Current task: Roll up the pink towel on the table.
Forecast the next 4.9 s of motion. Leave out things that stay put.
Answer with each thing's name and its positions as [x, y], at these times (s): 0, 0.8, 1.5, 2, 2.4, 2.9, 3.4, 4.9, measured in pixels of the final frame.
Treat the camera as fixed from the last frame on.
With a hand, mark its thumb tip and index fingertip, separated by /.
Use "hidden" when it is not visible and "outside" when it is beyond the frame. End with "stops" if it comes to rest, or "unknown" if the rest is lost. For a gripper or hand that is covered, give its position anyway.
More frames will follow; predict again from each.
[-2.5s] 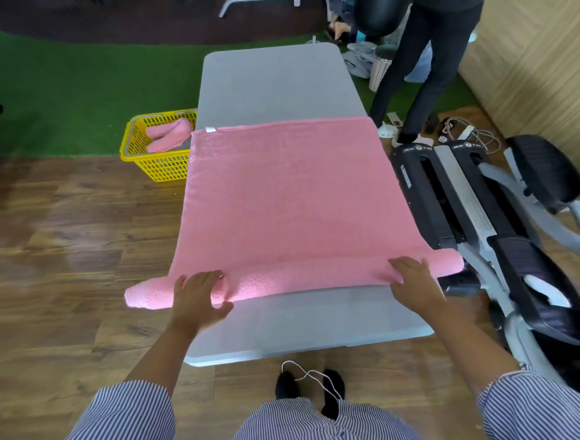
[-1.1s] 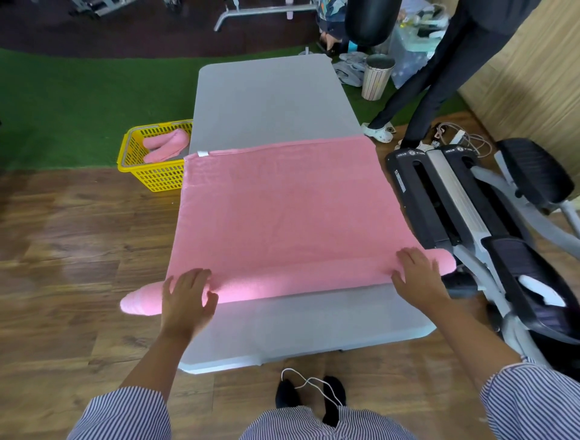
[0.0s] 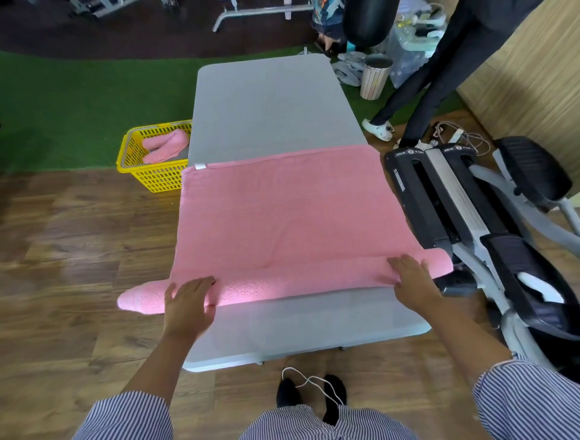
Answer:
pink towel: [286, 236] [288, 241] [288, 244] [288, 247] [288, 246] [290, 253] [288, 253] [310, 263]
left hand: [208, 313]/[211, 286] [200, 319]/[208, 287] [204, 309]/[204, 281] [194, 287]/[200, 274] [207, 305]/[207, 279] [202, 289]/[205, 275] [211, 310]/[209, 285] [194, 296]/[194, 290]
right hand: [401, 282]/[391, 257] [397, 284]/[390, 258] [393, 278]/[391, 257] [399, 267]/[390, 252] [390, 276]/[383, 250] [389, 262]/[384, 252] [392, 278]/[384, 253] [292, 324]/[290, 288]

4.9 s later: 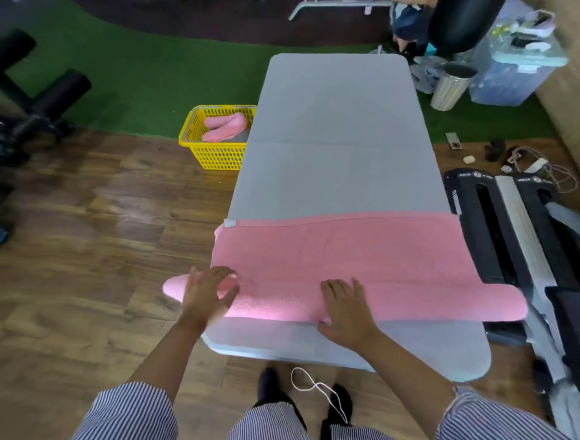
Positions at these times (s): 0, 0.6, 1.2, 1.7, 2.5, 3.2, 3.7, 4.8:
pink towel: [349, 275] [324, 274] [327, 275] [333, 282] [328, 286] [340, 290] [346, 283] [335, 283]
left hand: [230, 281]/[230, 274] [205, 283]/[202, 290] [199, 279]/[204, 274] [207, 276]/[205, 278] [224, 277]/[210, 290] [220, 293]/[221, 294] [203, 303]/[205, 297] [210, 349]/[208, 310]
right hand: [318, 333]/[323, 295] [223, 312]/[227, 281] [236, 317]/[239, 282] [241, 313]/[242, 274] [239, 320]/[233, 285] [245, 319]/[246, 292] [324, 337]/[328, 301] [460, 319]/[450, 296]

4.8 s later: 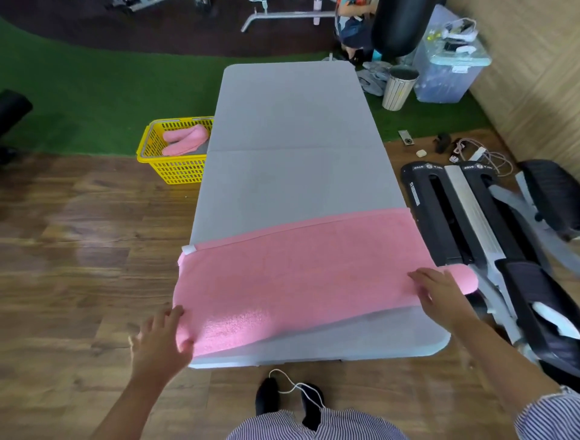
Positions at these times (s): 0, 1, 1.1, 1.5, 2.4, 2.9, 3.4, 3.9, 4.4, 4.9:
pink towel: [306, 281] [302, 273] [300, 268] [299, 271] [292, 256] [288, 253] [284, 274] [274, 270] [285, 258] [294, 259]
left hand: [187, 365]/[181, 326] [184, 314]/[182, 294] [190, 312]/[186, 292] [199, 319]/[196, 296] [196, 297]/[194, 277] [183, 295]/[202, 266] [205, 250]/[214, 225] [228, 253]/[238, 207] [251, 267]/[265, 226] [256, 279]/[263, 255]
right hand: [423, 298]/[411, 278] [407, 269]/[393, 249] [405, 258]/[390, 240] [401, 268]/[387, 246] [383, 238]/[374, 219] [365, 233]/[353, 218] [283, 217]/[291, 199] [266, 247]/[262, 222] [303, 247]/[316, 222] [332, 250]/[343, 226]

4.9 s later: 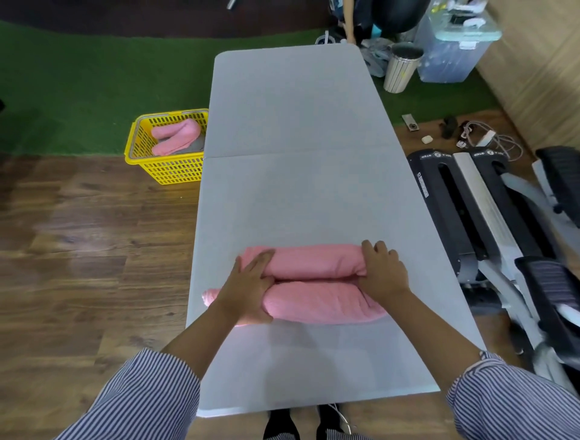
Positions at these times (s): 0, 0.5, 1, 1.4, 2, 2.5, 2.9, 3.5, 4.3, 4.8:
pink towel: [313, 289] [336, 307] [338, 307] [337, 310] [340, 312] [340, 296] [341, 295] [340, 309] [307, 334] [312, 318]
left hand: [271, 315]/[277, 284] [223, 336]/[233, 299] [287, 323]/[281, 282] [268, 336]/[265, 297] [226, 345]/[239, 310] [220, 334]/[226, 308] [209, 337]/[226, 301] [219, 298]/[241, 286] [248, 298]/[272, 275] [267, 305]/[285, 256]
right hand: [355, 276]/[365, 246] [379, 286]/[404, 288] [391, 295]/[386, 270] [396, 291]/[399, 287] [447, 319]/[443, 288] [445, 304]/[462, 280] [465, 298]/[477, 276] [398, 267]/[385, 251] [303, 276]/[305, 258] [326, 288]/[332, 269]

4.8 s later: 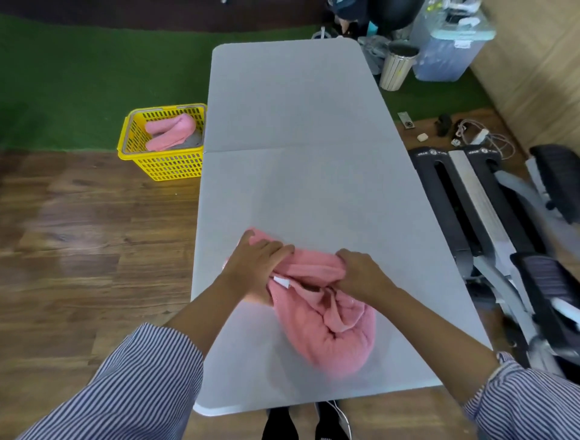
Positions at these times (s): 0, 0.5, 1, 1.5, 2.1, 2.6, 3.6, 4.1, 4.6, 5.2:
pink towel: [319, 313] [326, 275] [331, 261] [336, 290] [331, 294] [326, 281] [282, 303] [297, 290] [302, 306] [198, 300]
left hand: [274, 300]/[291, 251] [224, 300]/[227, 274] [246, 309]/[252, 271] [247, 341]/[252, 296] [241, 336]/[242, 310] [223, 315]/[215, 304] [229, 274]/[235, 248] [253, 298]/[260, 245] [268, 325]/[273, 269] [168, 332]/[155, 279]
right hand: [333, 283]/[338, 264] [402, 247]/[420, 240] [414, 274]/[409, 235] [425, 307]/[412, 274] [427, 298]/[413, 272] [422, 256]/[458, 243] [269, 263]/[259, 236] [300, 271]/[299, 235] [326, 334]/[312, 262] [241, 305]/[216, 257]

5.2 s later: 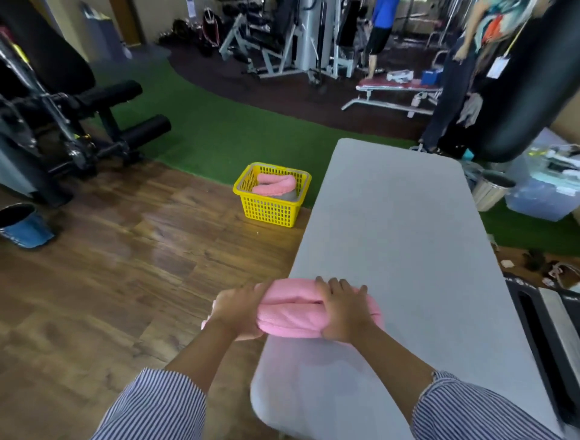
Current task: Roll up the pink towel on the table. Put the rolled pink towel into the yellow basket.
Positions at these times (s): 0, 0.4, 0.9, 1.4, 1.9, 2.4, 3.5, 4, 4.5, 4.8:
pink towel: [295, 307] [187, 261] [203, 211] [226, 159] [238, 148] [267, 168] [271, 199] [270, 203] [268, 198] [268, 198]
left hand: [265, 321]/[271, 276] [164, 277]/[177, 233] [184, 219]/[196, 189] [210, 169]/[220, 150] [216, 159]/[231, 151] [258, 174]/[263, 163] [259, 203]/[266, 196] [259, 205]/[264, 199] [265, 190]/[268, 182] [265, 191]/[267, 184]
right hand: [325, 326]/[319, 279] [225, 288]/[223, 243] [227, 236]/[240, 209] [240, 183]/[253, 168] [242, 160]/[257, 155] [273, 181]/[283, 171] [278, 207]/[285, 200] [283, 205]/[284, 206] [278, 184]/[283, 178] [282, 186]/[286, 172]

